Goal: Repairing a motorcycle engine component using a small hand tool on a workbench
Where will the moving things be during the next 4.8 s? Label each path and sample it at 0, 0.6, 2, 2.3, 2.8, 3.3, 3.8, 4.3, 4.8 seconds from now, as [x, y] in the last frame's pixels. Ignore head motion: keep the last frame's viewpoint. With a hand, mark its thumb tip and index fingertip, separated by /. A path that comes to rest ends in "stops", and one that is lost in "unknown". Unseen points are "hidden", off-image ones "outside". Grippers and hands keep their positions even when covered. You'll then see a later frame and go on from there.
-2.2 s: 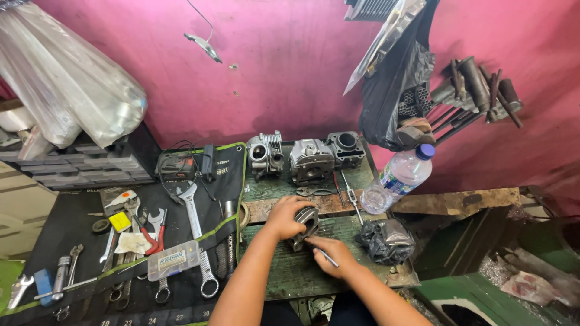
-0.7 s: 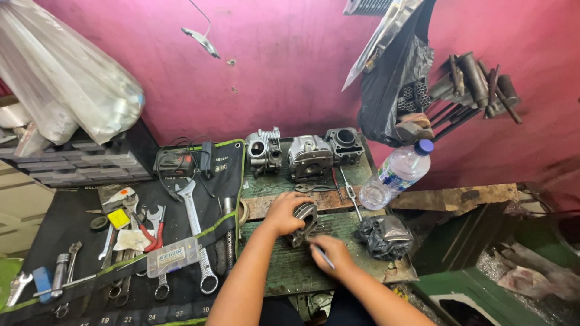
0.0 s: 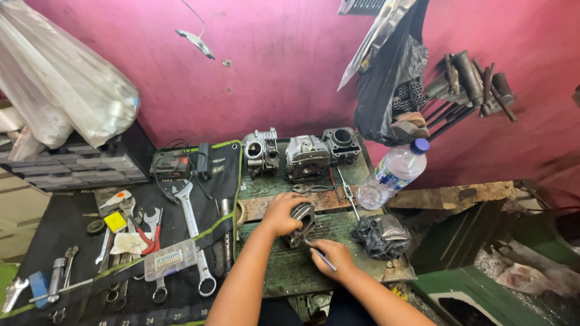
thin metal scraper tool: [322, 255] [319, 258] [331, 245] [333, 245] [330, 246] [331, 245] [336, 240] [321, 256] [327, 249]
right hand: [312, 251]/[309, 245] [311, 253]/[308, 247] [320, 241]/[316, 234] [321, 239]/[317, 234] [319, 242]/[315, 238] [321, 240]/[317, 237] [326, 234]/[323, 232] [309, 251]/[305, 248] [316, 243]/[312, 242]

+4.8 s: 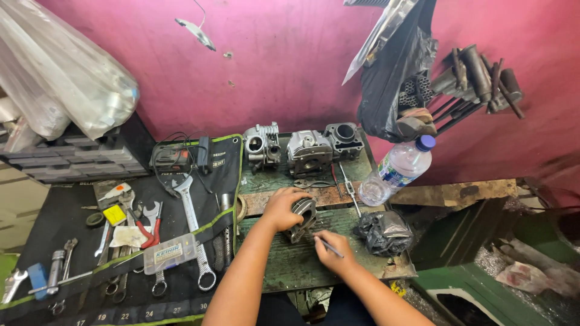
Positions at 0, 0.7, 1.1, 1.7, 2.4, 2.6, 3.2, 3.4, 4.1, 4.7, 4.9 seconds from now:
thin metal scraper tool: [327, 245] [323, 241] [321, 245] [324, 237] [324, 238] [323, 237] [320, 247] [319, 248] [317, 245] [314, 232] [310, 238]
left hand: [299, 221]/[312, 197] [301, 221]/[309, 196] [301, 222]/[309, 196] [302, 221]/[309, 195] [300, 222]/[308, 196] [299, 221]/[307, 195] [292, 216]/[307, 194] [288, 215]/[301, 190] [283, 239]/[297, 187] stops
right hand: [317, 239]/[313, 238] [313, 236]/[310, 234] [308, 238]/[305, 237] [316, 231]/[312, 228] [316, 234]/[312, 229] [314, 233]/[311, 226] [309, 244]/[305, 237] [312, 247]/[305, 236] [312, 241]/[305, 226] [308, 230]/[305, 222] [304, 235]/[300, 230]

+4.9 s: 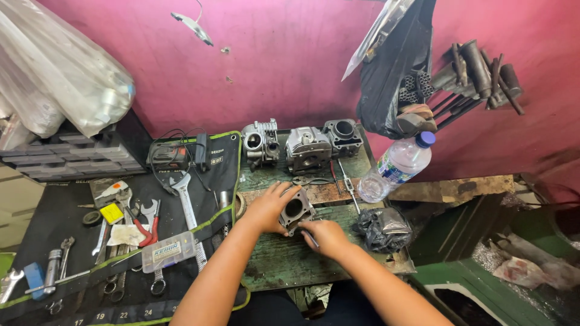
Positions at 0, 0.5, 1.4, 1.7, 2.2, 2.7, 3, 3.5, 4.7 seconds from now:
thin metal scraper tool: [310, 236] [309, 240] [308, 236] [305, 240] [313, 233] [310, 234] [315, 227] [316, 225] [312, 228]
left hand: [284, 238]/[297, 188] [280, 241]/[299, 189] [292, 208]/[306, 197] [295, 206]/[308, 199] stops

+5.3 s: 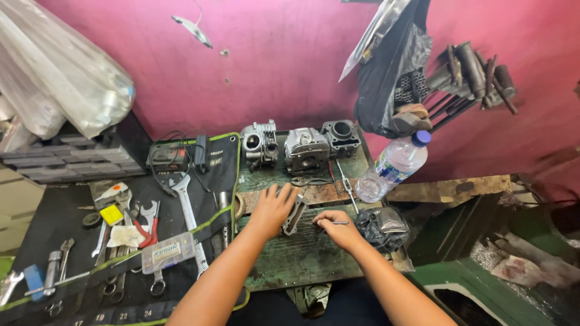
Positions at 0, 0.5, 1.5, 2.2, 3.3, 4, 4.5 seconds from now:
finned metal engine cylinder block: [289, 213] [270, 216] [284, 214] [288, 220] stops
thin metal scraper tool: [333, 223] [336, 224] [321, 236] [314, 253] [312, 242] [303, 240] [305, 242]
left hand: [276, 224]/[296, 191] [263, 237]/[265, 194] [286, 235]/[281, 206] [292, 240]/[294, 202] [277, 240]/[298, 197] [280, 239]/[298, 199] [285, 232]/[298, 197]
right hand: [319, 222]/[313, 221] [320, 220]/[313, 217] [317, 236]/[315, 228] [311, 255]/[308, 248] [306, 242]/[304, 239] [302, 251]/[297, 242] [311, 254]/[303, 247]

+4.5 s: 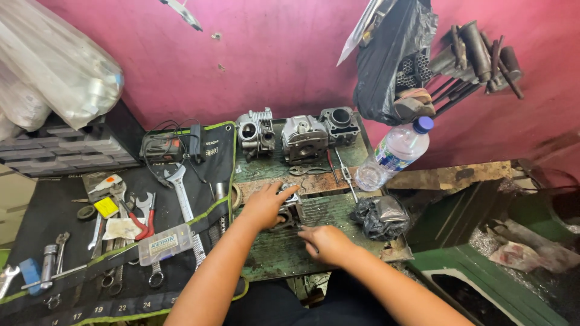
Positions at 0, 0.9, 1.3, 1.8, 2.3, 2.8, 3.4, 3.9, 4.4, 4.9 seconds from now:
thin metal scraper tool: [304, 232] [305, 231] [302, 233] [304, 230] [303, 230] [308, 231] [304, 235] [305, 236] [307, 236] [317, 233]
left hand: [283, 222]/[296, 186] [274, 209]/[295, 184] [274, 208]/[295, 185] [272, 210]/[297, 183] [272, 209]/[295, 182] [272, 207]/[296, 181] [273, 208]/[295, 181] stops
right hand: [309, 243]/[302, 237] [306, 233]/[303, 234] [303, 234]/[302, 235] [312, 240]/[300, 233] [319, 250]/[302, 240] [313, 241]/[305, 234] [312, 253]/[300, 245] [313, 256]/[302, 246] [311, 248]/[302, 240] [315, 236]/[310, 230]

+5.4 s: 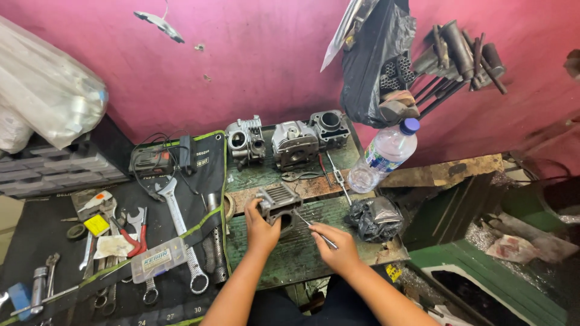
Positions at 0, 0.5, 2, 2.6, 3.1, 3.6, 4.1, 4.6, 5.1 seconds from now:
thin metal scraper tool: [316, 230] [315, 229] [309, 219] [311, 231] [306, 225] [306, 228] [306, 224] [311, 210] [305, 222]
left hand: [279, 217]/[261, 200] [289, 221]/[266, 208] [283, 217]/[269, 179] [291, 232]/[284, 182] [280, 227]/[286, 180] [273, 225]/[282, 179] [274, 226]/[281, 179] [272, 224]/[276, 176] [273, 226]/[281, 179]
right hand: [314, 235]/[310, 228] [311, 228]/[306, 223] [307, 221]/[301, 216] [303, 230]/[300, 224] [301, 223]/[294, 216] [301, 225]/[293, 219] [302, 224]/[296, 219] [306, 209]/[297, 208] [299, 218]/[294, 216]

